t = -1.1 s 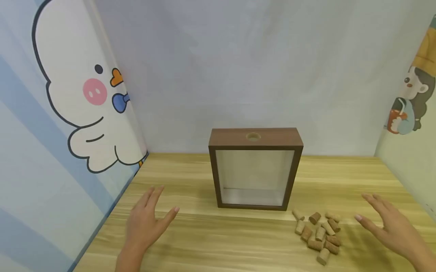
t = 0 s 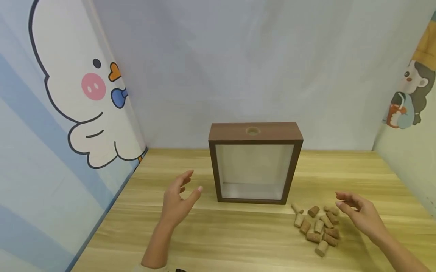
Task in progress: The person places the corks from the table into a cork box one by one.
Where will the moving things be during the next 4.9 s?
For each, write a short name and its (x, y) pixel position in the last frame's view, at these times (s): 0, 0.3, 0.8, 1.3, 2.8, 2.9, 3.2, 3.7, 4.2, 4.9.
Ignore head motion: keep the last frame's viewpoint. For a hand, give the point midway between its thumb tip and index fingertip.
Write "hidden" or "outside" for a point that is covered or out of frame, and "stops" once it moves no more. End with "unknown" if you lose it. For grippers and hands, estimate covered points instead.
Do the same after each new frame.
light tan cork: (331, 210) (331, 210) (331, 210) (331, 210) (342, 209) (339, 207) (331, 203) (318, 191) (304, 176) (290, 148)
left hand: (196, 177) (203, 171) (208, 159) (206, 140) (213, 131) stops
right hand: (327, 194) (324, 192) (327, 197) (325, 206) (330, 200) (329, 199) (321, 196) (309, 186) (301, 174) (289, 150)

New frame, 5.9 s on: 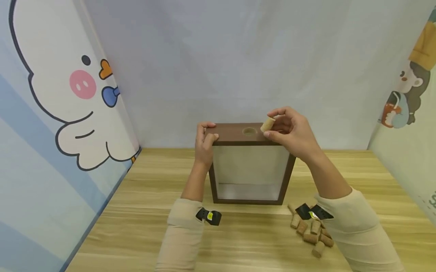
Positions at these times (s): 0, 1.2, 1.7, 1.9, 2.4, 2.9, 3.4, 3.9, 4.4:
light tan cork: (268, 125) (234, 184) stops
right hand: (262, 126) (259, 137) (276, 163) (283, 167) (293, 176) (302, 187) (315, 199) (322, 209) (320, 212)

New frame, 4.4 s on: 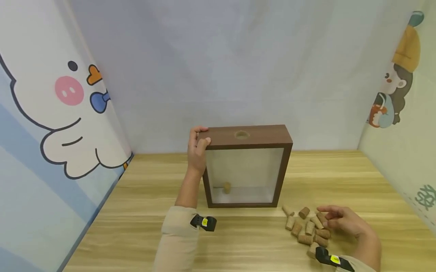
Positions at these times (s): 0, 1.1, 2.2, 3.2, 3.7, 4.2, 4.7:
brown cork: (322, 219) (317, 201) (297, 178) (278, 166) (275, 157) (270, 137) (255, 126)
right hand: (313, 213) (307, 195) (291, 177) (272, 167) (269, 157) (264, 139) (250, 128)

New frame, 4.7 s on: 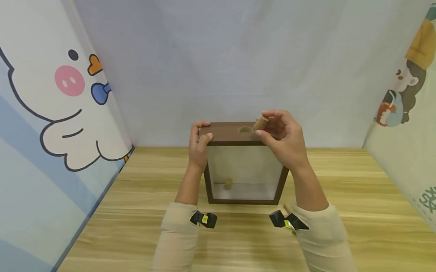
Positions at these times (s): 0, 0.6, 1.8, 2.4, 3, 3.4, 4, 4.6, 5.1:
brown cork: (261, 124) (249, 123) (221, 196) stops
right hand: (256, 126) (245, 124) (262, 147) (271, 167) (281, 181) (290, 187) (296, 194) (301, 198) (301, 204)

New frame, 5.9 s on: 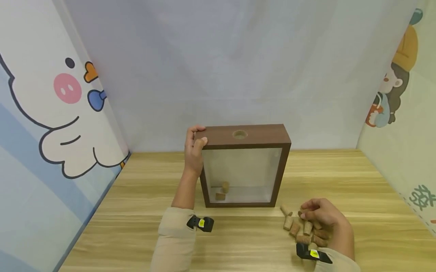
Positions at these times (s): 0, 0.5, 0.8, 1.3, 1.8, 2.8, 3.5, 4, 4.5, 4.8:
dark brown cork: (302, 214) (305, 214) (304, 210) (301, 200) (300, 188) (291, 177) (276, 170) (269, 163) (265, 151) (263, 141)
right hand: (295, 208) (297, 207) (297, 205) (294, 196) (293, 186) (284, 175) (270, 169) (264, 164) (260, 153) (259, 144)

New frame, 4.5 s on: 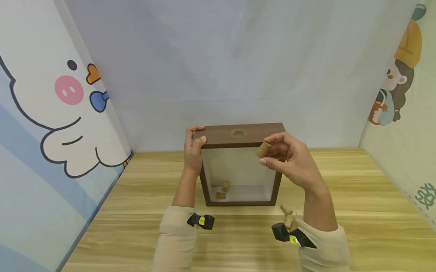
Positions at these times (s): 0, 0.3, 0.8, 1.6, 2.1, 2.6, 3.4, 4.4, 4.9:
dark brown cork: (263, 150) (259, 140) (252, 127) (237, 128) (236, 127) (237, 129) (228, 179) stops
right hand: (258, 152) (257, 143) (250, 131) (237, 129) (238, 128) (238, 129) (238, 127) (284, 185) (284, 196)

